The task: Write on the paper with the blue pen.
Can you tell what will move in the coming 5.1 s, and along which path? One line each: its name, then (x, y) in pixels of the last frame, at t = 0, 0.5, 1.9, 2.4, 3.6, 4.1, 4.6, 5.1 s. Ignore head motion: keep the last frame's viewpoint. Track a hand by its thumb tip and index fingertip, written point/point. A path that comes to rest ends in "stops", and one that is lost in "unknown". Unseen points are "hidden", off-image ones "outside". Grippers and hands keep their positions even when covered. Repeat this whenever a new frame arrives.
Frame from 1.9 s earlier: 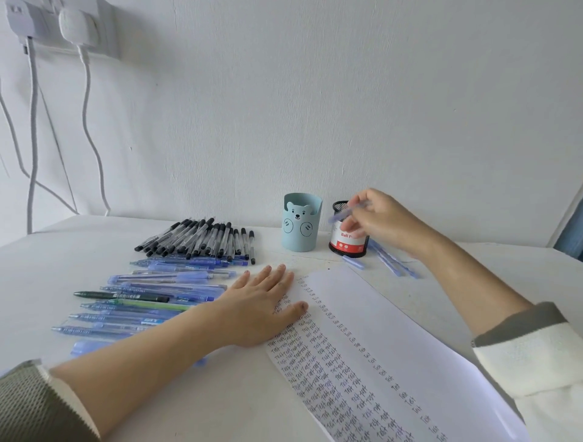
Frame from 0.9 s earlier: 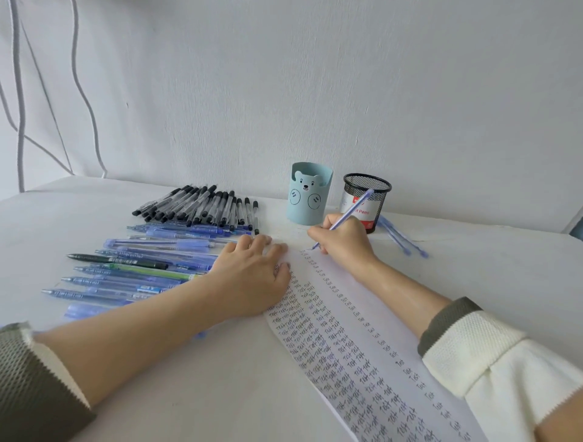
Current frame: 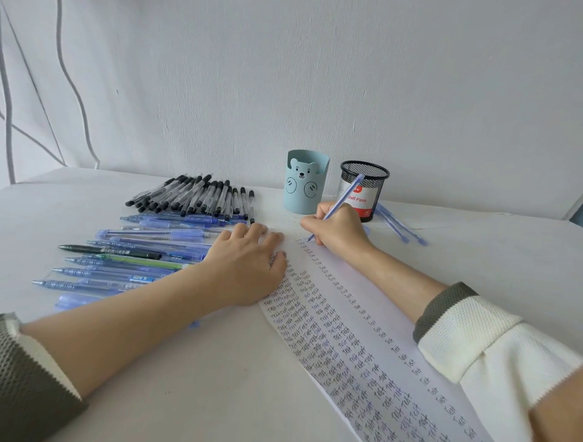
light blue stick pen: (337, 206) (339, 206) (400, 229) (407, 240) (380, 193) (420, 174) (403, 223) (392, 224)
translucent blue pen cap: (360, 227) (360, 227) (360, 227) (360, 227) (387, 146) (427, 137) hidden hidden
left hand: (286, 249)/(284, 228) (285, 250)/(283, 228) (286, 250)/(284, 227) (288, 250)/(285, 226) (287, 251)/(284, 227) (287, 250)/(284, 226) (287, 251)/(285, 227) (237, 213)/(250, 209)
right hand: (309, 224)/(317, 232) (310, 224)/(320, 229) (373, 221)/(364, 207) (394, 238)/(386, 232) (389, 130)/(379, 170) (422, 153)/(425, 157) (416, 227)/(407, 230) (402, 199)/(402, 208)

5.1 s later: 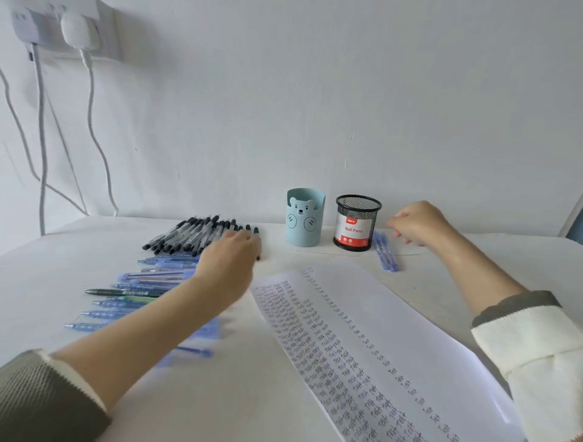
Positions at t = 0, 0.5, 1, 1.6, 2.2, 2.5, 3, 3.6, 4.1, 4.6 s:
blue retractable pen: hidden (217, 262) (322, 295) (315, 282) (374, 209) (343, 212) (317, 235) (341, 241) stops
left hand: (243, 251)/(255, 246) (236, 254)/(240, 254) (329, 297)/(331, 291) (275, 269)/(274, 267) stops
right hand: (395, 228)/(395, 236) (360, 231)/(360, 236) (358, 236)/(361, 242) (332, 291)/(344, 294) (376, 161)/(352, 170) (344, 152)/(325, 178) (310, 226)/(296, 230) (315, 253)/(329, 259) stops

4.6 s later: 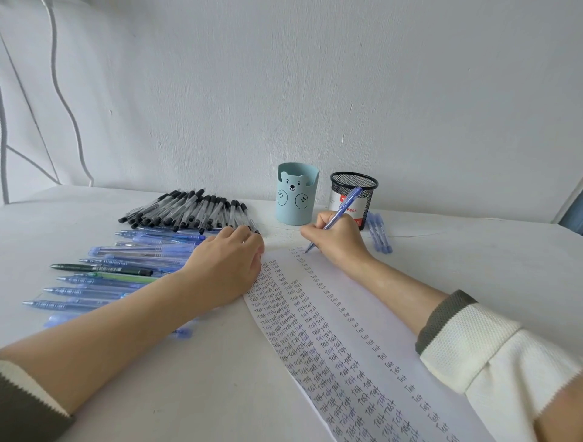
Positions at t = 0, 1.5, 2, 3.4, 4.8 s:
blue retractable pen: (333, 220) (331, 209) (403, 174) hidden (394, 235)
blue retractable pen: hidden hidden hidden (177, 234) (305, 245)
left hand: (259, 249)/(262, 244) (262, 246)/(266, 242) (261, 247)/(266, 243) (225, 223)/(220, 218) (240, 257)/(261, 247)
right hand: (307, 233)/(321, 239) (323, 183)/(306, 190) (415, 161)/(409, 169) (369, 208)/(369, 213) (338, 248)/(343, 250)

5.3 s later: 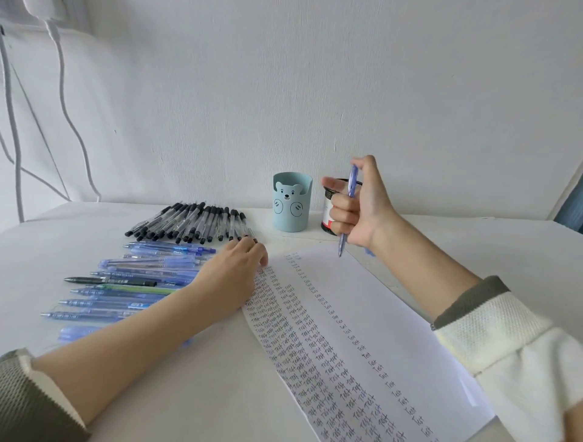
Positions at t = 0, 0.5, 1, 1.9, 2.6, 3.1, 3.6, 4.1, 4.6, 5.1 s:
blue retractable pen: (348, 210) (336, 218) (330, 229) (329, 230) (331, 229) (340, 223) (325, 205) (321, 206) (404, 189) (382, 242)
left hand: (246, 263)/(268, 253) (265, 262)/(286, 253) (278, 268)/(286, 254) stops
right hand: (349, 160)/(324, 183) (333, 205)/(307, 214) (303, 244)/(314, 252) (304, 248)/(315, 253) (306, 247)/(316, 253) (310, 230)/(313, 247) (323, 193)/(310, 194) (319, 191)/(311, 182) (397, 195)/(400, 188) (376, 236)/(395, 243)

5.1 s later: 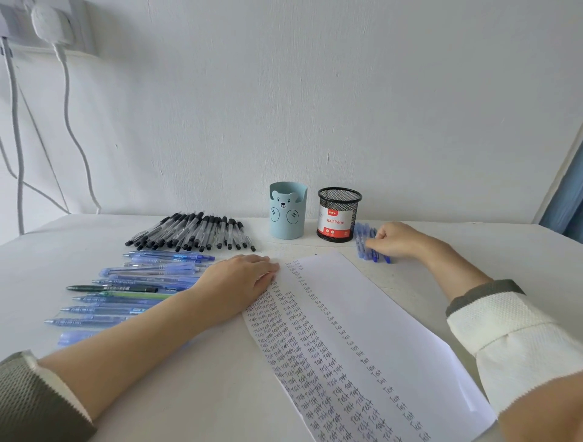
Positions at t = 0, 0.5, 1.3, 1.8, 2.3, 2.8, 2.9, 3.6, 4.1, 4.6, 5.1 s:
blue retractable pen: (173, 256) (176, 257) (292, 274) (279, 242) (322, 209) (320, 237) (330, 239) (324, 236) (324, 235) (325, 234) (330, 222)
left hand: (275, 270)/(283, 260) (198, 249)/(213, 248) (268, 266)/(282, 258) (258, 262)/(263, 256) (278, 278)/(279, 257) (278, 278)/(284, 262) (282, 277)/(283, 262) (280, 279)/(284, 262) stops
right hand: (369, 241)/(387, 247) (365, 233)/(371, 234) (321, 247)/(292, 243) (285, 241)/(286, 240) (315, 167)/(317, 205) (299, 239)/(290, 246) (294, 248)/(302, 252) (299, 256)/(310, 262) (300, 256)/(313, 260) (302, 255)/(316, 259) (305, 221)/(315, 238)

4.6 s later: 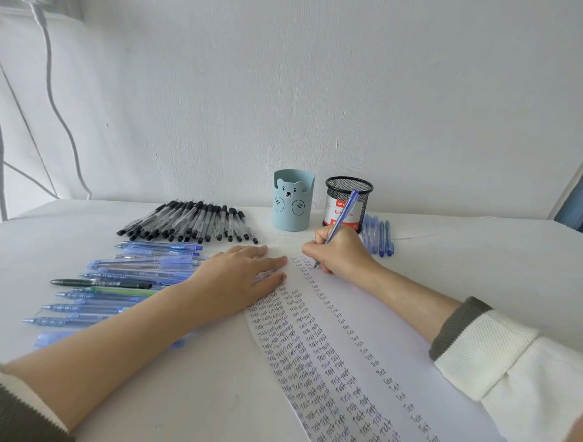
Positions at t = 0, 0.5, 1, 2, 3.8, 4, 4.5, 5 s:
blue retractable pen: (336, 228) (343, 215) (336, 203) (385, 236) hidden hidden hidden hidden
clear blue ballpoint pen: hidden hidden hidden hidden (178, 256) (203, 249) (302, 278) (311, 234)
left hand: (284, 275)/(290, 255) (282, 278)/(289, 258) (285, 277)/(291, 254) (286, 277)/(290, 254) (189, 252)/(207, 250) (210, 242)/(222, 238) (291, 263)/(297, 255) (268, 257)/(270, 257)
right hand: (309, 249)/(324, 254) (314, 213)/(325, 231) (333, 191)/(318, 190) (381, 229)/(394, 240) (346, 222)/(343, 231) (344, 225)/(341, 234) (332, 230)/(323, 241) (323, 239)/(319, 236)

